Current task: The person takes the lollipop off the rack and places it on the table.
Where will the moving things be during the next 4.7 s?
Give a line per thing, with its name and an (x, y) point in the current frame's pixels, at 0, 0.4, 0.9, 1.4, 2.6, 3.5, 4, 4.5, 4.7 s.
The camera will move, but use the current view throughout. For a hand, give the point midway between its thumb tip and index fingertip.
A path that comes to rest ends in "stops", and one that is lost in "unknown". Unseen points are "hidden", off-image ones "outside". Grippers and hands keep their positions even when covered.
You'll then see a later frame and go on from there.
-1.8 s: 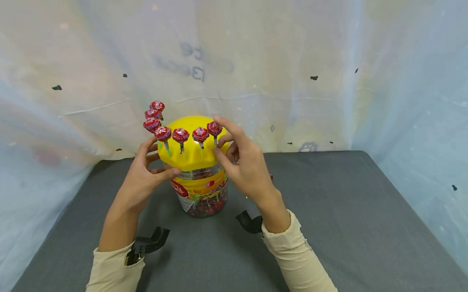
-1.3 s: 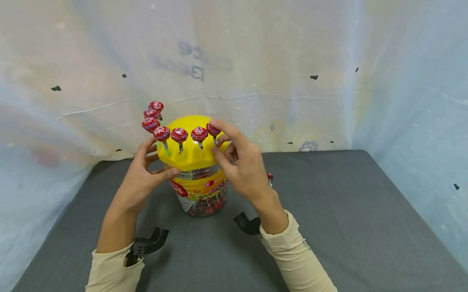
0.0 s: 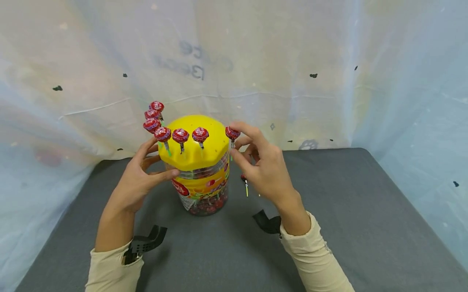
red lollipop with green stick: (233, 135) (253, 150) (266, 148) (271, 147) (276, 162) (279, 175) stops
right hand: (228, 140) (250, 154) (263, 151) (267, 150) (272, 163) (276, 176) stops

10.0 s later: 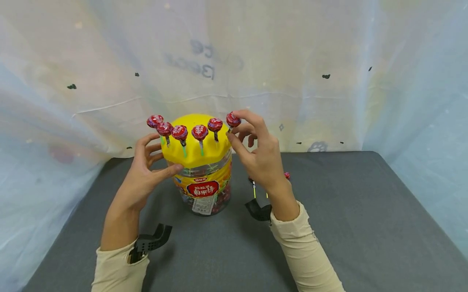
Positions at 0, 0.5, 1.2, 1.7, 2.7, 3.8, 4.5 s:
red lollipop with yellow stick: (233, 122) (252, 139) (284, 162) (292, 160) (297, 168) (299, 178) (297, 179)
right hand: (229, 125) (248, 142) (279, 166) (288, 162) (295, 169) (295, 179) (294, 179)

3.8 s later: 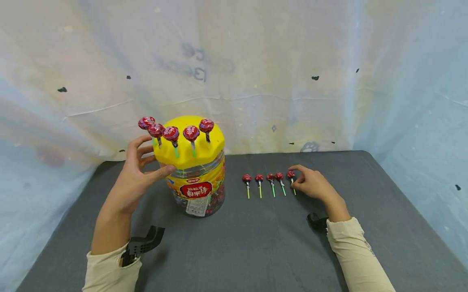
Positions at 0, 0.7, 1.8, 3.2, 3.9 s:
red lollipop with yellow stick: (292, 178) (290, 179) (289, 178) (288, 178) (277, 188)
right hand: (288, 179) (287, 178) (287, 179) (288, 178) (277, 172)

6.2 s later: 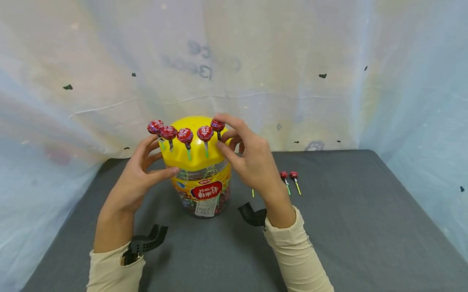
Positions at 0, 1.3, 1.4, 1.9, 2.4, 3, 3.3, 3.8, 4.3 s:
red lollipop with yellow stick: (218, 127) (229, 127) (231, 130) (255, 159) (255, 181) (255, 199) (256, 202) (256, 202) (249, 208)
right hand: (213, 132) (225, 132) (226, 134) (249, 164) (251, 183) (249, 200) (250, 204) (250, 205) (243, 208)

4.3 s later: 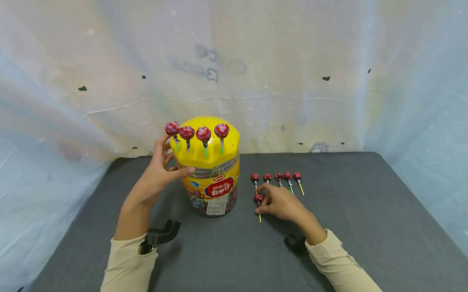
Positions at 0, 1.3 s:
red lollipop with yellow stick: (259, 202) (248, 204)
right hand: (253, 203) (240, 165)

